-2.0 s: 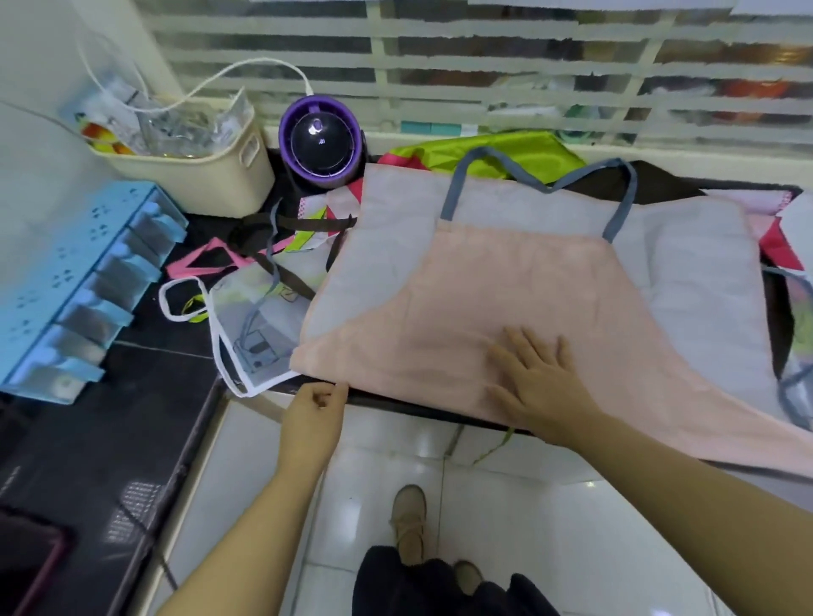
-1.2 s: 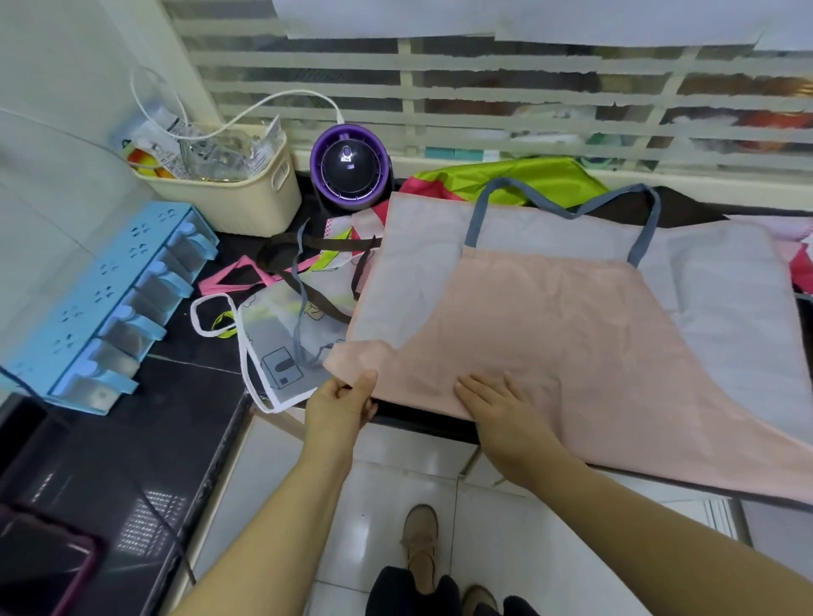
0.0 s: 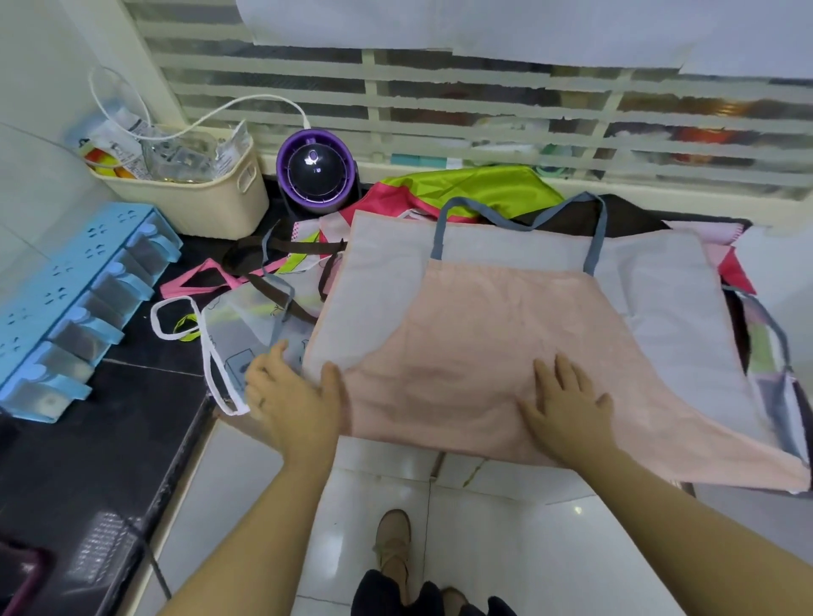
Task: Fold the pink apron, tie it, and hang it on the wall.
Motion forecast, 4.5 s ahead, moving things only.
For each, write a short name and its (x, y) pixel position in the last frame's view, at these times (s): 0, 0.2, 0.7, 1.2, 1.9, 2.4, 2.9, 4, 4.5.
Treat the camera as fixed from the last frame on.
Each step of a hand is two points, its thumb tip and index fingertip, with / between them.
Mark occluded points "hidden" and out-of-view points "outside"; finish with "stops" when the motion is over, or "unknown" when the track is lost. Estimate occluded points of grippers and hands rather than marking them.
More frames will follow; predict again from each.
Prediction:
pink apron with blue straps: (518, 337) (513, 339) (502, 347) (523, 351) (531, 341) (525, 385) (509, 337) (523, 310) (511, 284)
left hand: (329, 366)/(286, 346) (432, 411)/(429, 372) (503, 420)/(488, 370) (505, 452)/(490, 392) (387, 419)/(419, 386) (371, 359)/(366, 359) (402, 295)/(393, 303) (409, 241)/(409, 242) (396, 228)/(399, 221)
right hand: (519, 390)/(538, 358) (612, 416)/(630, 391) (733, 458)/(728, 457) (714, 463)/(712, 418) (665, 451)/(619, 432) (659, 399)/(654, 393) (602, 327)/(605, 331) (602, 266)/(606, 273) (508, 280)/(504, 265)

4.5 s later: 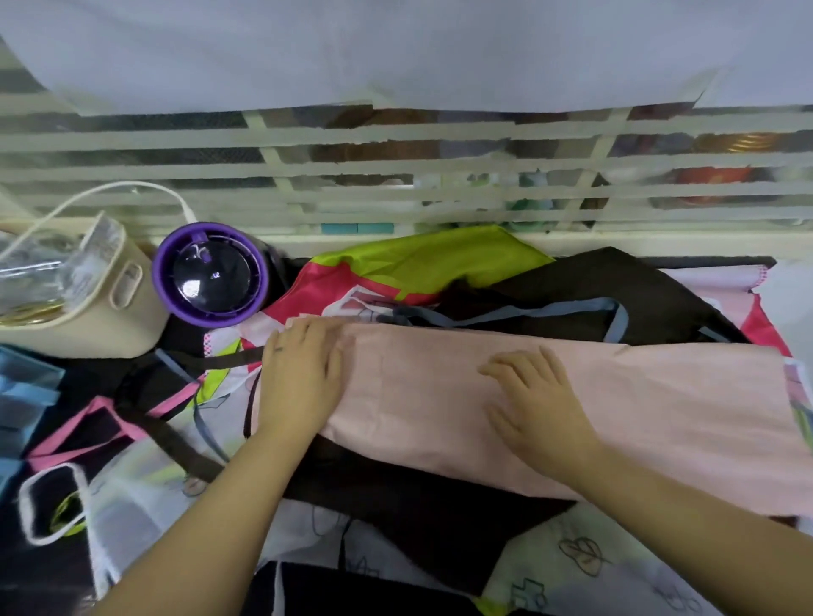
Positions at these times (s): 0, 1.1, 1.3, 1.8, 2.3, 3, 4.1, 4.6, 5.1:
pink apron with blue straps: (495, 409) (489, 423) (485, 431) (495, 433) (493, 433) (497, 432) (492, 469) (485, 447) (486, 440)
left hand: (333, 346)/(338, 327) (230, 416)/(229, 450) (336, 424)/(339, 403) (468, 429)/(457, 378) (478, 413)/(459, 382) (455, 469)/(455, 418) (413, 477)/(398, 471) (285, 420)/(285, 426) (310, 416)/(310, 374)
right hand: (490, 403)/(483, 371) (449, 487)/(417, 454) (427, 499)/(401, 448) (583, 423)/(590, 374) (604, 372)/(604, 330) (521, 489)/(504, 426) (546, 481)/(522, 461) (539, 444)/(546, 444) (528, 416)/(530, 421)

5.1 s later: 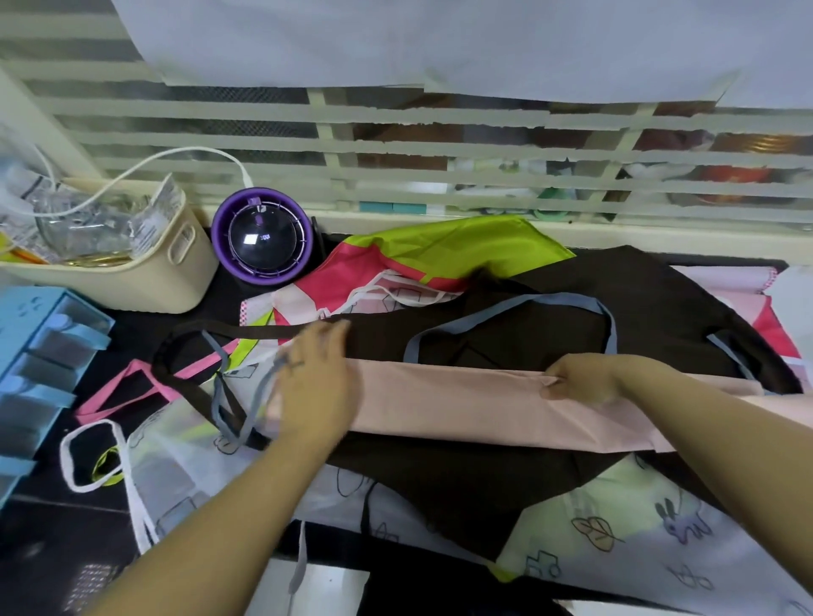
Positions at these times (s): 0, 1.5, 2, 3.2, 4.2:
pink apron with blue straps: (502, 406) (519, 404) (510, 402) (501, 399) (507, 382)
left hand: (340, 372)/(341, 335) (504, 409)/(482, 362) (504, 408)/(484, 363) (414, 446)/(436, 399) (359, 367)/(340, 375)
right hand: (542, 389)/(542, 396) (748, 382)/(741, 416) (781, 396)/(784, 388) (570, 454)/(538, 420) (465, 366)/(471, 368)

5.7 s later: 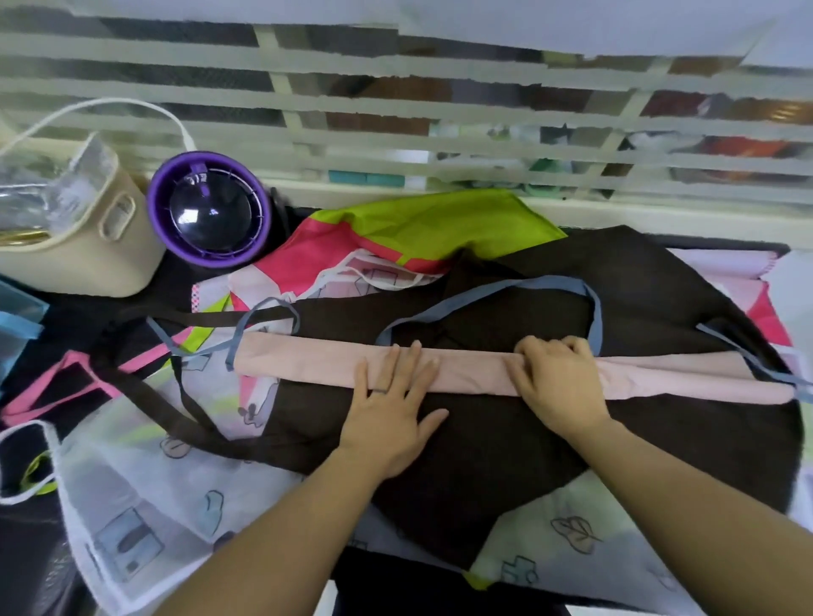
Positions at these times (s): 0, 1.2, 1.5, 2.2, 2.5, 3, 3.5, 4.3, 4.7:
pink apron with blue straps: (483, 373) (496, 368) (496, 365) (503, 354) (614, 210) outside hidden hidden outside
left hand: (448, 407)/(435, 349) (446, 377)/(454, 336) (446, 373)/(463, 335) (467, 352)/(478, 342) (601, 217)/(624, 226) unknown
right hand: (509, 351)/(519, 365) (620, 336)/(626, 337) (533, 394)/(507, 358) (539, 335)/(535, 349) (703, 174)/(687, 188) unknown

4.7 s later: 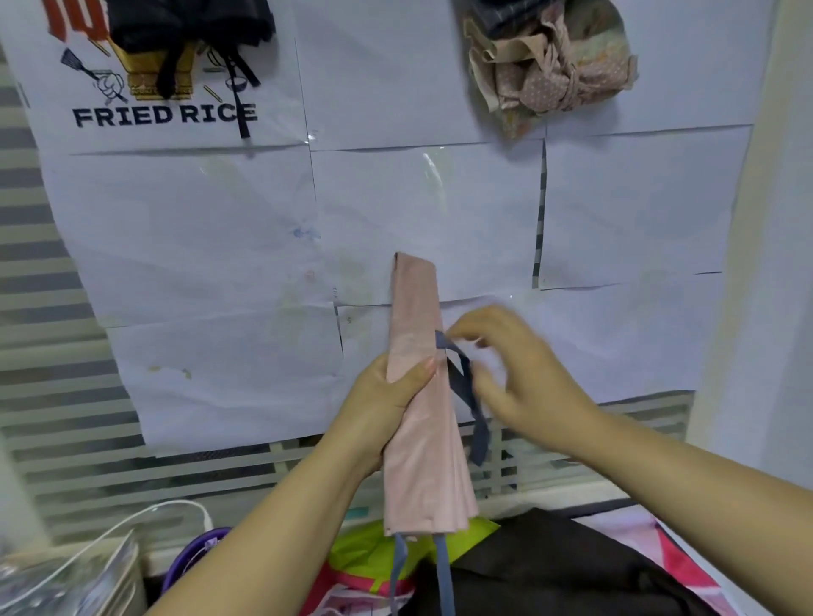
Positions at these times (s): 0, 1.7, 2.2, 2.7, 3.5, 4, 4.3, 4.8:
pink apron with blue straps: (422, 400) hidden (456, 346) (485, 332) (485, 345) (484, 384) (477, 416) (476, 380)

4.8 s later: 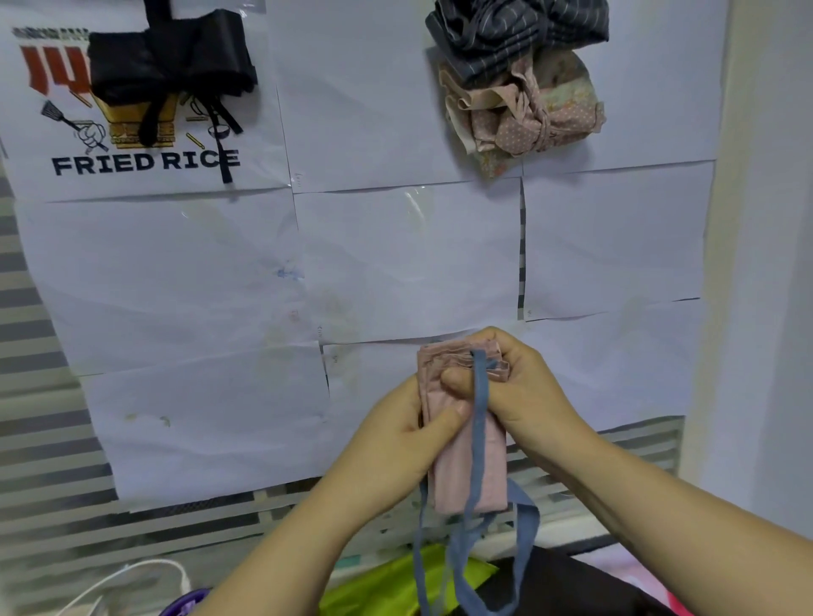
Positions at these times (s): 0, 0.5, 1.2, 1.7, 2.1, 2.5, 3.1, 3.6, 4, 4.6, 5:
pink apron with blue straps: (464, 425) (427, 416) (432, 433) (424, 455) (405, 434) (404, 426) (420, 429) (408, 392) (409, 381) (456, 390) (451, 402)
left hand: (468, 399)/(482, 370) (423, 379)/(411, 342) (431, 391)/(449, 388) (417, 411)/(433, 415) (396, 391)/(411, 384) (397, 378)/(413, 368) (413, 373)/(422, 377) (391, 338)/(405, 351) (390, 327)/(406, 334) (392, 396)/(407, 395) (416, 385)/(455, 400)
right hand: (440, 373)/(446, 359) (528, 303)/(484, 341) (463, 308)/(469, 318) (559, 209)/(552, 220) (504, 460)/(513, 445) (443, 387)/(445, 354) (453, 341)/(448, 350) (441, 361)/(434, 361) (433, 348)/(414, 380) (458, 410)/(438, 406) (454, 415)/(428, 416)

